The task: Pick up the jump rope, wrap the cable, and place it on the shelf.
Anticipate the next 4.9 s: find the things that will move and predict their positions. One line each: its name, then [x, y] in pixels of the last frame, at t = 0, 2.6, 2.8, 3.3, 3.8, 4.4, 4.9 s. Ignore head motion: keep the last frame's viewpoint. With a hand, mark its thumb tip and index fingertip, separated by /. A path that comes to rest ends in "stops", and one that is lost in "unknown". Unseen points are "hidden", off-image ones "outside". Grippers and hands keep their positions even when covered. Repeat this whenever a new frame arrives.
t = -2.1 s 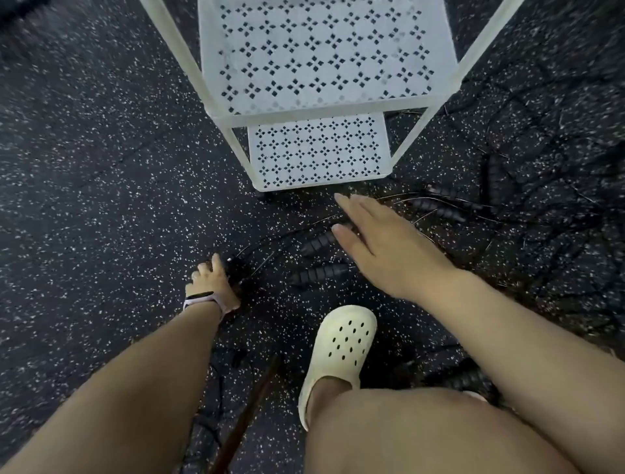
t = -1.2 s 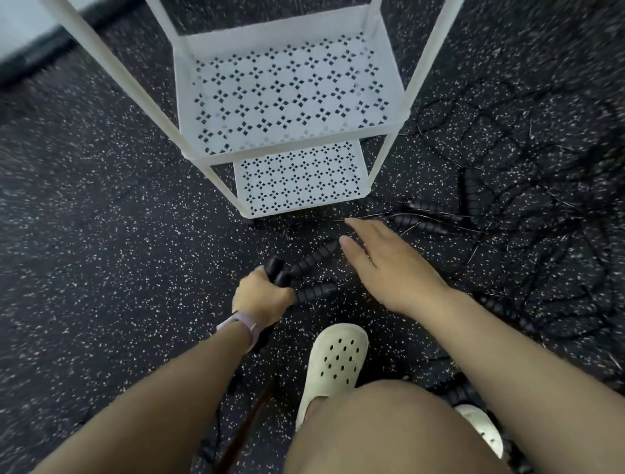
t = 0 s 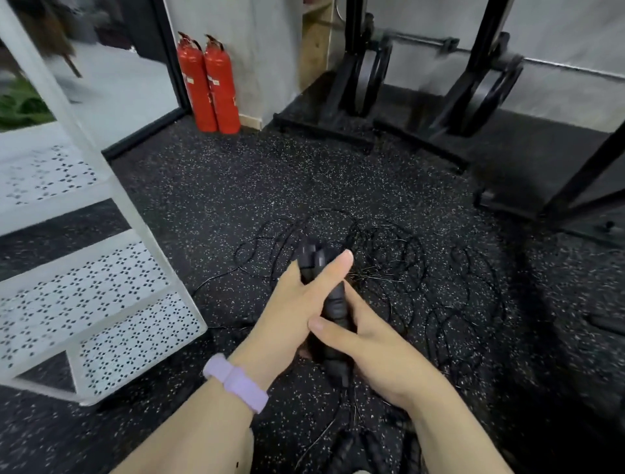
black jump rope with foam handles: [329, 303] hidden [526, 266] [401, 320] [387, 311] [362, 284] [355, 287]

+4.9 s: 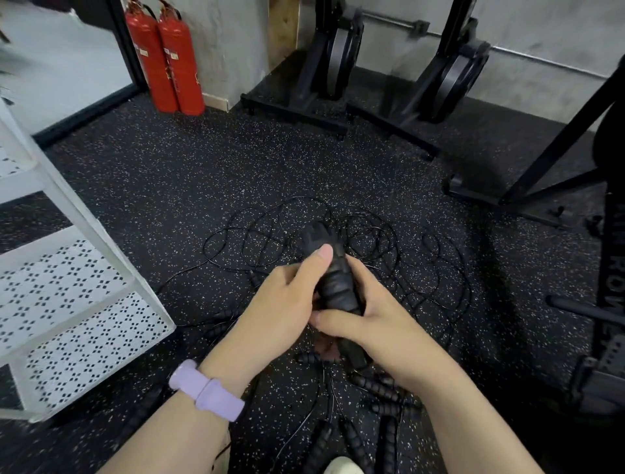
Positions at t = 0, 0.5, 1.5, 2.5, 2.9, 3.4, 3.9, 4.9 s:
black jump rope with foam handles: [335, 288] [346, 295] [343, 286] [377, 298] [319, 385] [342, 303] [396, 262] [352, 285]
left hand: [326, 244]/[341, 290] [345, 242]/[364, 277] [349, 268]/[359, 283] [305, 268]/[288, 291] [329, 305]/[298, 327] [316, 284]/[324, 301] [305, 263]/[278, 298] [330, 291]/[333, 315]
right hand: [310, 320]/[313, 258] [311, 329]/[316, 279] [329, 327]/[331, 237] [374, 327]/[366, 250] [345, 423]/[298, 377] [340, 344]/[323, 255] [376, 284]/[381, 246] [342, 318]/[336, 279]

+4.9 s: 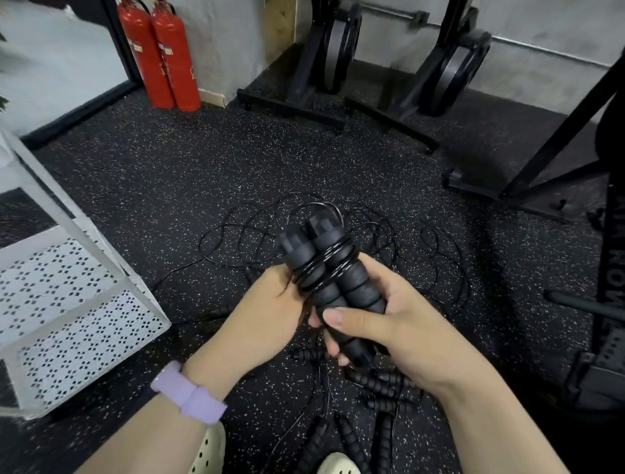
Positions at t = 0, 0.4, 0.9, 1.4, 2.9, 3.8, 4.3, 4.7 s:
black jump rope with foam handles: [334, 281] [381, 254] [324, 355] [317, 312] [387, 267] [291, 336] [320, 280] [394, 246]
left hand: [313, 287]/[318, 312] [288, 266]/[279, 302] [327, 314]/[316, 320] [295, 264]/[305, 265] [321, 287]/[279, 315] [288, 267]/[291, 292] [284, 282]/[292, 294] [304, 283]/[293, 295]
right hand: [321, 315]/[316, 275] [360, 275]/[383, 240] [343, 391]/[311, 334] [324, 361]/[306, 291] [378, 296]/[390, 235] [298, 384]/[290, 260] [316, 318]/[326, 294] [374, 267]/[386, 256]

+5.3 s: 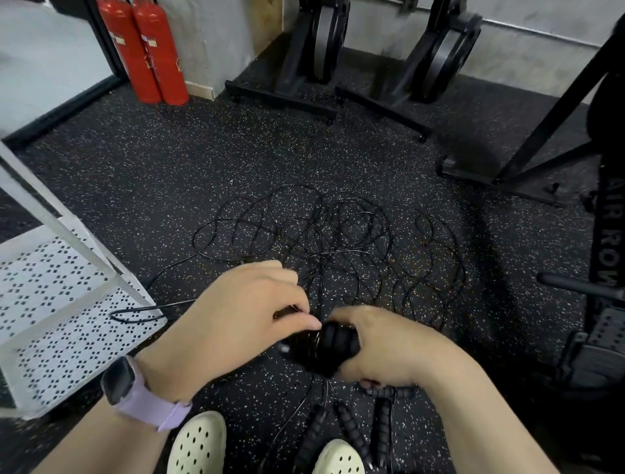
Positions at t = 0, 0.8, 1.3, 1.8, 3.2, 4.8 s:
black jump rope with foam handles: [325, 347] [306, 285] [333, 250] [402, 239] [310, 306] [390, 220]
left hand: [326, 319]/[306, 324] [279, 252]/[294, 265] [282, 247]/[284, 288] [289, 273]/[291, 278] [278, 248]/[279, 262] [324, 249]/[316, 294]
right hand: [338, 379]/[328, 343] [308, 324]/[306, 229] [323, 273]/[318, 233] [384, 251]/[411, 210] [318, 345]/[295, 274] unknown

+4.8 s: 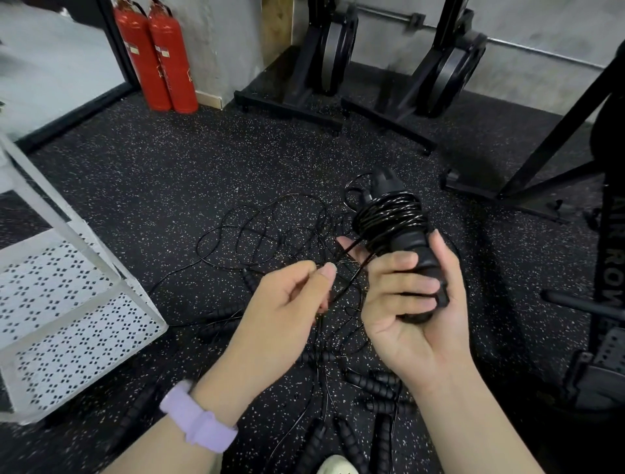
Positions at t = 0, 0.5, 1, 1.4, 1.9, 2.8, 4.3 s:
black jump rope with foam handles: [398, 237] [386, 243] [372, 249] [347, 258] [323, 282] [380, 244] [342, 269]
left hand: [333, 265]/[323, 309] [335, 265]/[323, 311] [316, 268]/[289, 299] [308, 265]/[315, 288] [295, 299]/[285, 314] [328, 273]/[299, 325] [327, 281]/[317, 259]

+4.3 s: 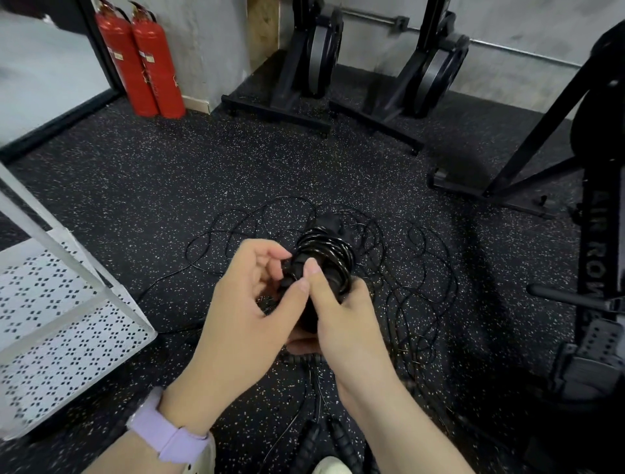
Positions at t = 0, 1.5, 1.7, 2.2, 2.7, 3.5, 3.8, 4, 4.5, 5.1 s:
black jump rope with foam handles: [320, 269] [261, 285] [275, 275] [287, 280] [280, 262] [233, 250] [166, 252] [67, 243] outside outside
left hand: [305, 281]/[295, 259] [235, 228]/[246, 219] [231, 232]/[250, 226] [259, 258]/[256, 224] [262, 252]/[244, 225] [170, 227]/[175, 214] [120, 238]/[167, 266] [50, 243]/[93, 270] outside outside
right hand: [306, 256]/[312, 276] [281, 252]/[272, 270] [303, 239]/[285, 269] [317, 241]/[301, 270] [352, 227]/[308, 252] [278, 253]/[276, 261] [191, 241]/[214, 260] [51, 232]/[129, 252] outside outside

